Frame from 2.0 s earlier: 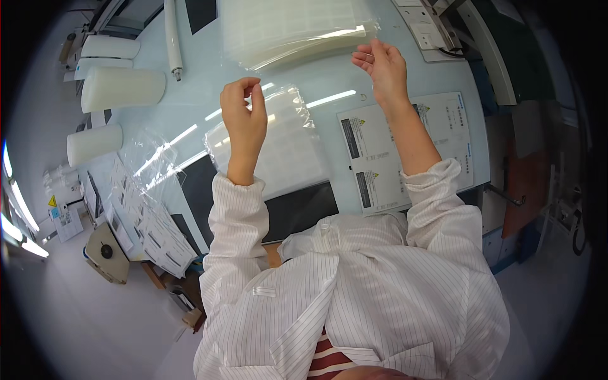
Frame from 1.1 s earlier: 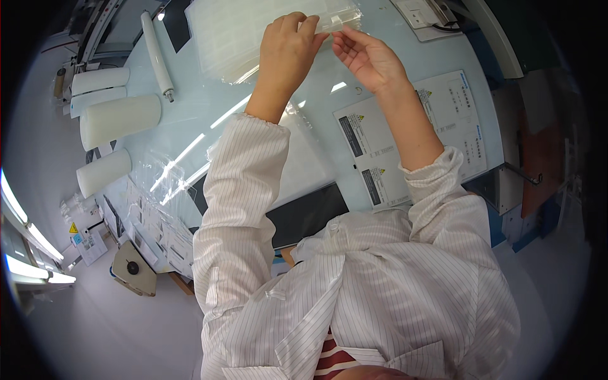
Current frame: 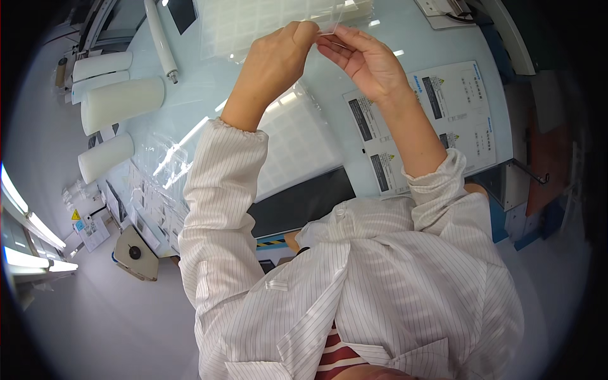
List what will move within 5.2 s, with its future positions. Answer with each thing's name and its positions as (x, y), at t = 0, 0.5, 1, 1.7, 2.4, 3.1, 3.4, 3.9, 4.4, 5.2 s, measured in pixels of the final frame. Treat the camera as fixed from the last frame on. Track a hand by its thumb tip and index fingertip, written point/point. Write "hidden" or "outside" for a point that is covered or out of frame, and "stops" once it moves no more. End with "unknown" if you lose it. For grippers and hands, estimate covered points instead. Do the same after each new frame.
clear plastic sheet with grid pattern: (266, 17) (270, 14) (265, 20) (269, 12) (261, 10) (275, 11) (270, 14) (272, 16) (271, 17) (271, 89)
thin transparent peel-off film: hidden hidden (308, 29) (286, 12) (126, 66) (119, 111) (112, 146) (131, 169) (148, 153) (162, 170)
left hand: (309, 40)/(312, 30) (309, 39)/(308, 29) (299, 35)/(299, 23) (265, 20)/(261, 13) (87, 110)/(87, 103) (104, 135)/(102, 132) (102, 155)/(103, 152) (122, 181)/(113, 179) (164, 169)/(155, 166) (221, 112)/(224, 115)
right hand: (344, 29)/(330, 28) (343, 30)/(330, 32) (337, 32)/(325, 37) (321, 28)/(311, 32) (356, 27)/(347, 28) (386, 26)/(378, 26) (383, 28)/(374, 25) (379, 37)/(369, 35) (373, 40)/(362, 36) (364, 83)/(357, 58)

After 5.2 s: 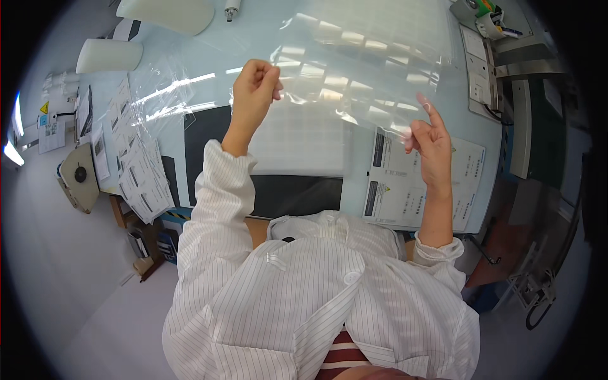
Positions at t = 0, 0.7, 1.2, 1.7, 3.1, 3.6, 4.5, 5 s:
clear plastic sheet with grid pattern: (359, 81) (294, 123) (303, 124) (303, 124) (303, 124) (303, 124) (303, 124) hidden
clear plastic sheet with grid pattern: hidden (377, 21) (388, 15) (392, 14) (390, 11) (392, 27) (366, 42) (289, 128)
thin transparent peel-off film: hidden hidden hidden hidden outside (107, 61) (159, 98) (159, 98)
left hand: (277, 70)/(275, 74) (232, 152)/(228, 150) (395, 60)/(402, 48) (415, 57)/(418, 50) outside (94, 95)/(98, 85) (312, 24)/(309, 27) (238, 139)/(239, 137)
right hand: (414, 121)/(416, 100) (351, 140)/(363, 123) (442, 65)/(433, 64) (434, 61)/(422, 54) (421, 68)/(414, 70) (435, 79)/(429, 81) (434, 103)/(438, 83) (348, 160)/(350, 135)

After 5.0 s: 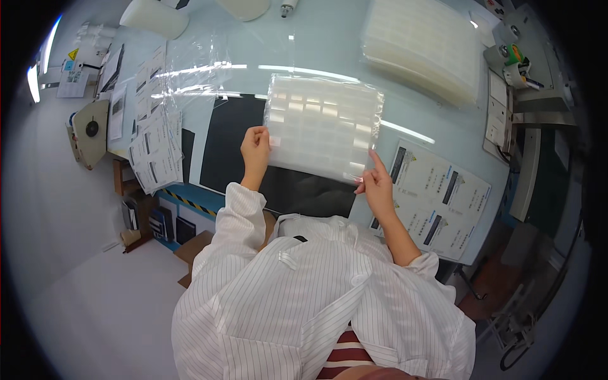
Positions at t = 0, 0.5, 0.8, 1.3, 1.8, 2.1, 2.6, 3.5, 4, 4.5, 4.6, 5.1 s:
clear plastic sheet with grid pattern: (323, 128) (326, 128) (392, 145) stops
clear plastic sheet with grid pattern: (423, 46) (423, 46) (423, 46) (417, 39) (420, 46) (424, 46) (427, 48) (430, 47) (432, 50) (435, 53) (432, 48) (413, 49)
thin transparent peel-off film: hidden hidden hidden hidden hidden hidden hidden hidden hidden outside outside (170, 46)
left hand: (266, 130)/(267, 129) (260, 134)/(255, 128) (325, 82)/(325, 69) (453, 88)/(465, 78) (445, 93)/(451, 89) (446, 91)/(451, 87) (447, 89)/(445, 85) (444, 92)/(446, 88) (446, 91)/(446, 86) outside outside (137, 35)/(145, 31)
right hand: (367, 171)/(372, 149) (363, 175)/(379, 157) (460, 112)/(468, 107) (472, 93)/(467, 91) (458, 102)/(454, 97) (457, 101)/(450, 95) (461, 99)/(454, 98) (456, 100)/(449, 91) (458, 100)/(450, 94) (450, 93)/(444, 92) (452, 95)/(446, 95) (456, 109)/(453, 107)

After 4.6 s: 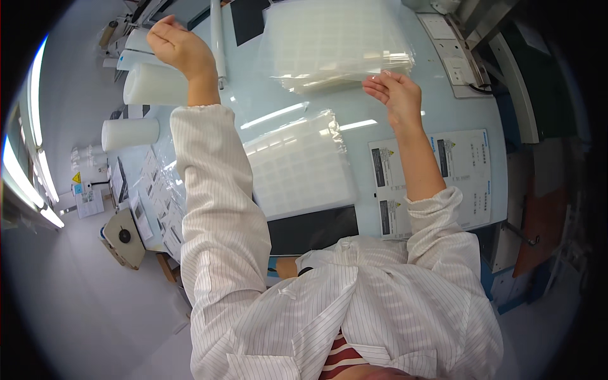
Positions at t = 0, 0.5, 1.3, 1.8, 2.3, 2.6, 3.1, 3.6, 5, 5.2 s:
clear plastic sheet with grid pattern: (334, 43) (321, 55) (313, 59) (291, 137) (293, 175) (294, 172) (284, 180) stops
thin transparent peel-off film: (195, 24) (149, 160) (180, 169) (180, 169) hidden hidden hidden hidden hidden hidden
thin transparent peel-off film: hidden hidden hidden hidden hidden hidden hidden hidden (140, 105) (118, 146)
left hand: (165, 26)/(176, 22) (117, 169)/(121, 164) (233, 97)/(247, 99) (251, 131)/(250, 135) (257, 193)/(257, 197) (255, 196)/(251, 196) (341, 95)/(335, 79) (374, 81)/(371, 67) (104, 134)/(116, 126) (112, 173)/(125, 169)
right hand: (384, 72)/(379, 74) (399, 80)/(396, 79) (394, 76)/(394, 80) (376, 142)/(376, 114) (351, 195)/(353, 170) (349, 192)/(352, 171) (393, 73)/(388, 77) (387, 73)/(381, 72) (397, 75)/(396, 80) (407, 79)/(404, 81)

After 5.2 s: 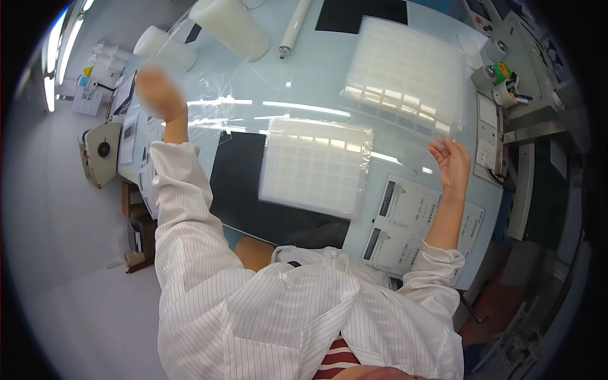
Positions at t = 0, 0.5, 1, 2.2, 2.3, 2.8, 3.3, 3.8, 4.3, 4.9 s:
clear plastic sheet with grid pattern: (404, 84) (399, 85) (391, 117) (346, 186) stops
thin transparent peel-off film: (171, 47) (191, 111) (198, 114) hidden hidden hidden hidden hidden hidden hidden
left hand: (146, 70)/(161, 74) (221, 113)/(217, 106) (345, 87)/(346, 88) (292, 130)/(288, 123) (324, 119)/(324, 112) (437, 113)/(443, 101) (422, 112)/(432, 105) (415, 136)/(425, 129) (412, 131)/(419, 128) (414, 138)/(419, 134)
right hand: (449, 140)/(446, 140) (443, 142)/(445, 127) (437, 170)/(443, 147) (462, 135)/(465, 130) (470, 125)/(471, 123) (461, 121)/(459, 127) (457, 125)/(450, 123) (439, 141)/(432, 133) (434, 140)/(427, 129) (432, 141)/(425, 130)

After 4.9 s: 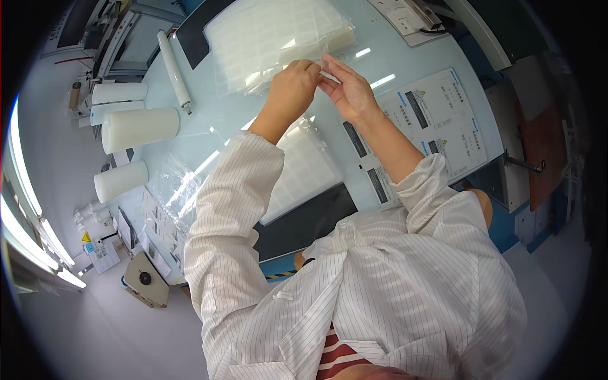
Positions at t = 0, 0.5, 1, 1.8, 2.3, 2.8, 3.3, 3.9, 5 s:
clear plastic sheet with grid pattern: (275, 43) (274, 38) (271, 33) (279, 44) (290, 77) (276, 166) (282, 164) (244, 162) (244, 162)
thin transparent peel-off film: hidden (303, 23) (136, 61) (169, 184) (174, 210) (174, 210) hidden hidden hidden
left hand: (318, 75)/(318, 68) (295, 45)/(291, 43) (99, 92)/(109, 84) (182, 189)/(173, 183) (245, 101)/(253, 104) (253, 200)/(256, 201) (252, 206)/(245, 205) (288, 84)/(284, 70) (314, 76)/(315, 72)
right hand: (334, 62)/(323, 59) (321, 56)/(318, 62) (330, 55)/(328, 59) (361, 47)/(354, 39) (365, 77)/(362, 56) (339, 171)/(335, 152) (341, 144)/(342, 123) (342, 24)/(345, 22) (336, 57)/(330, 56)

